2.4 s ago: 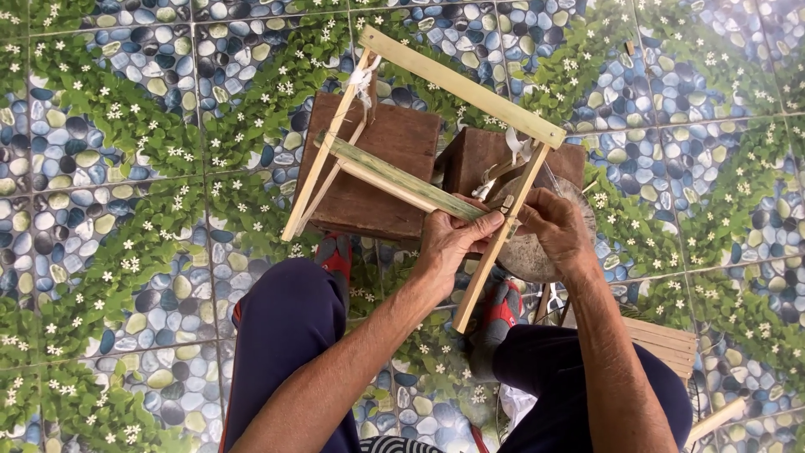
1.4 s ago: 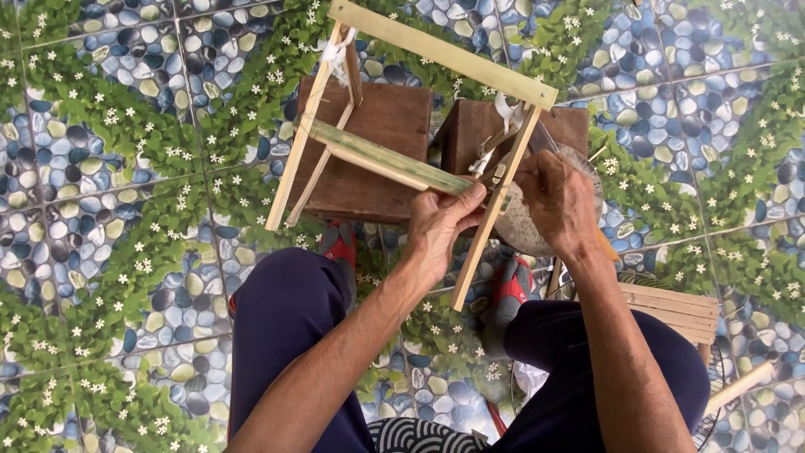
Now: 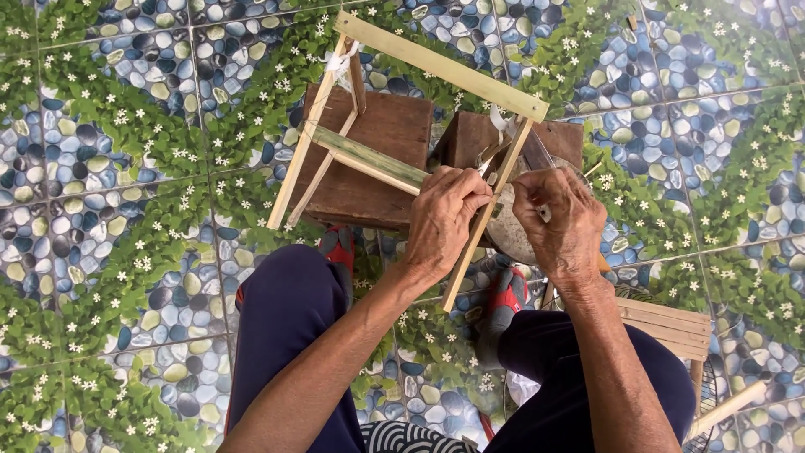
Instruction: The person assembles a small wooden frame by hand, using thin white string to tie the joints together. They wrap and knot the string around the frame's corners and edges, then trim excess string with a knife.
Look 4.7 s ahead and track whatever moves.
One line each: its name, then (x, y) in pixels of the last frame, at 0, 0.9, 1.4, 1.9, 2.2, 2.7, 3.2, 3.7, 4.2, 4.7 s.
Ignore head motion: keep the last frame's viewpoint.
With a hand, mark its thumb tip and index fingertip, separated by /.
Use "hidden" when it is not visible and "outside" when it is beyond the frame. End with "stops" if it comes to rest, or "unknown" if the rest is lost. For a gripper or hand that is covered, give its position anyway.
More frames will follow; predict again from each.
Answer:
left hand: (491, 192)/(486, 199) (495, 189)/(502, 190) (496, 198)/(498, 199) (489, 195)/(485, 202) (481, 190)/(478, 196) (492, 177)/(483, 178) (494, 186)/(495, 190) (474, 191)/(499, 171) (467, 191)/(501, 163) (483, 199)/(505, 175)
right hand: (519, 187)/(520, 189) (507, 188)/(512, 185) (508, 184)/(510, 188) (519, 186)/(519, 191) (522, 194)/(519, 196) (513, 201)/(511, 204) (503, 195)/(498, 198) (504, 181)/(496, 181) (504, 175)/(519, 177) (505, 178)/(514, 184)

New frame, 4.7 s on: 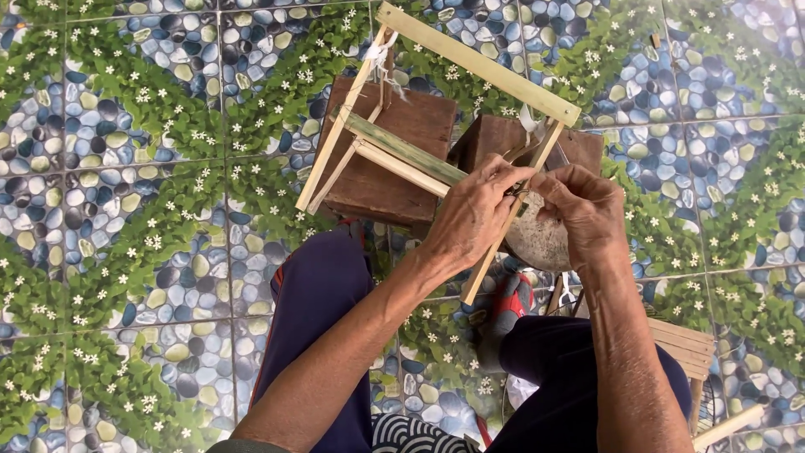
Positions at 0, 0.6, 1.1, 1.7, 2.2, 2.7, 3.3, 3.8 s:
left hand: (507, 198)/(533, 175) (503, 193)/(530, 174) (508, 188)/(536, 169) (511, 192)/(524, 161) (474, 155)/(484, 134) (362, 118)/(372, 99) (349, 148)/(324, 113) (341, 147)/(334, 125)
right hand: (532, 178)/(539, 185) (535, 186)/(546, 175) (543, 179)/(563, 172) (528, 179)/(530, 168) (529, 174)/(531, 169) (543, 153)/(548, 145) (519, 149)/(526, 140) (519, 149)/(523, 138)

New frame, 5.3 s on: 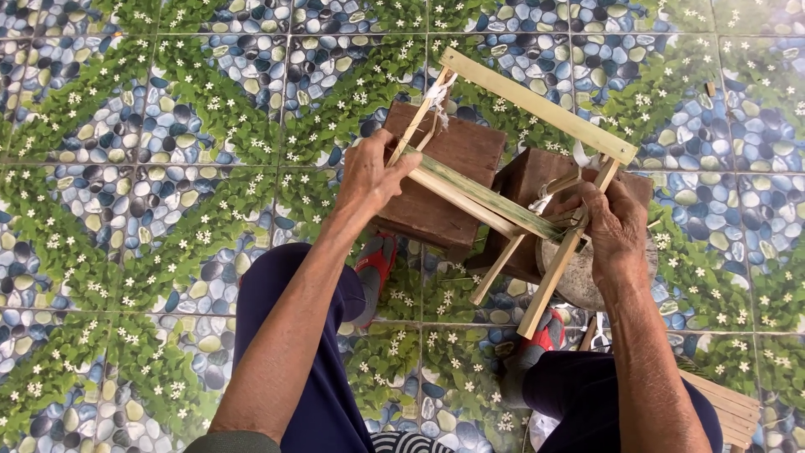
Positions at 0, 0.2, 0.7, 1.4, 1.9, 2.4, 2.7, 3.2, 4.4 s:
small wooden frame: (499, 182) (496, 182) (495, 180) (506, 156) (529, 128) (531, 142) (529, 148) (518, 154) (522, 154)
left hand: (417, 155)/(398, 150) (412, 144)/(402, 141) (404, 137)/(407, 133) (401, 126)/(405, 122) (407, 147)/(406, 110) (405, 174)/(412, 159) (408, 183)/(408, 170) (404, 190)/(405, 179) (417, 125)/(416, 111)
right hand: (583, 183)/(580, 172) (596, 180)/(582, 176) (594, 182)/(584, 178) (612, 162)/(601, 148) (619, 180)/(631, 154) (572, 234)/(599, 211) (568, 246)/(592, 234) (555, 249)/(580, 234) (630, 196)/(611, 188)

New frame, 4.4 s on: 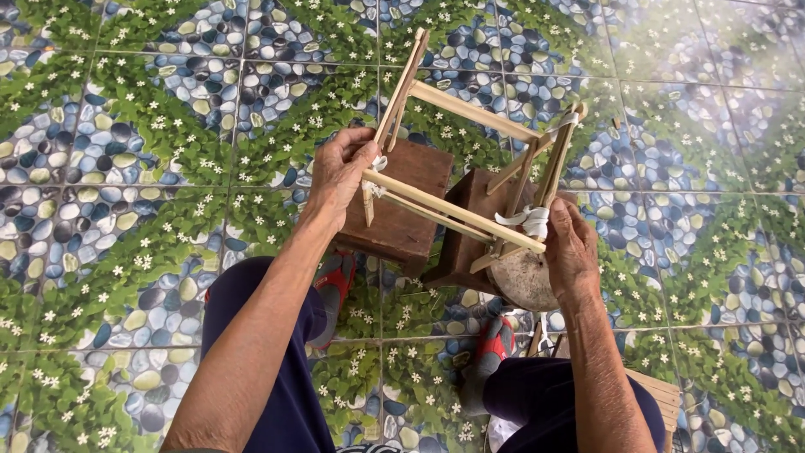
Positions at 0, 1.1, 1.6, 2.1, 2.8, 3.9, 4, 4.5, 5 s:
small wooden frame: (468, 170) (458, 168) (468, 163) (475, 148) (466, 173) (469, 185) (463, 184) (456, 167) (460, 183)
left hand: (376, 142)/(374, 131) (468, 235)/(461, 219) (462, 233)/(452, 221) (399, 192)/(386, 169) (386, 131)/(394, 114) (396, 206)/(333, 157) (384, 190)/(330, 135) (368, 114)/(362, 60) (391, 113)/(385, 75)
right hand: (557, 205)/(542, 199) (469, 125)/(468, 96) (475, 115)/(473, 114) (531, 153)/(541, 140) (503, 227)/(513, 221) (499, 245)/(506, 238) (489, 250)/(495, 246) (446, 254)/(441, 250) (441, 271)/(431, 265)

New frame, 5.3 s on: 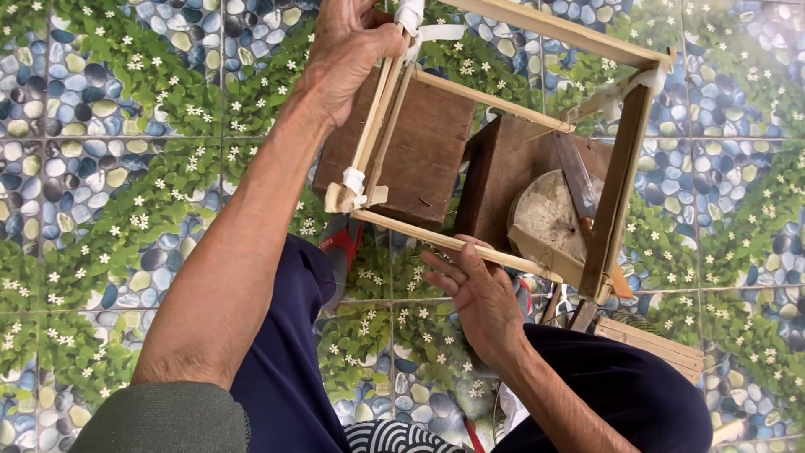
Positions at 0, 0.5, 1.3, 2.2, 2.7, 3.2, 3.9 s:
small wooden frame: (497, 145) (489, 144) (485, 153) (486, 160) (489, 141) (485, 139) (484, 130)
left hand: (402, 48)/outside (402, 36)/outside (378, 47)/(368, 4) (381, 106)/(376, 72) (388, 78)/(383, 54) (387, 73)/(383, 50) (390, 67)/(387, 39)
right hand: (468, 252)/(454, 249) (471, 241)/(446, 236) (470, 338)/(457, 338) (615, 187)/(614, 155) (621, 156)/(614, 137) (621, 154)/(615, 130) (619, 152)/(614, 126)

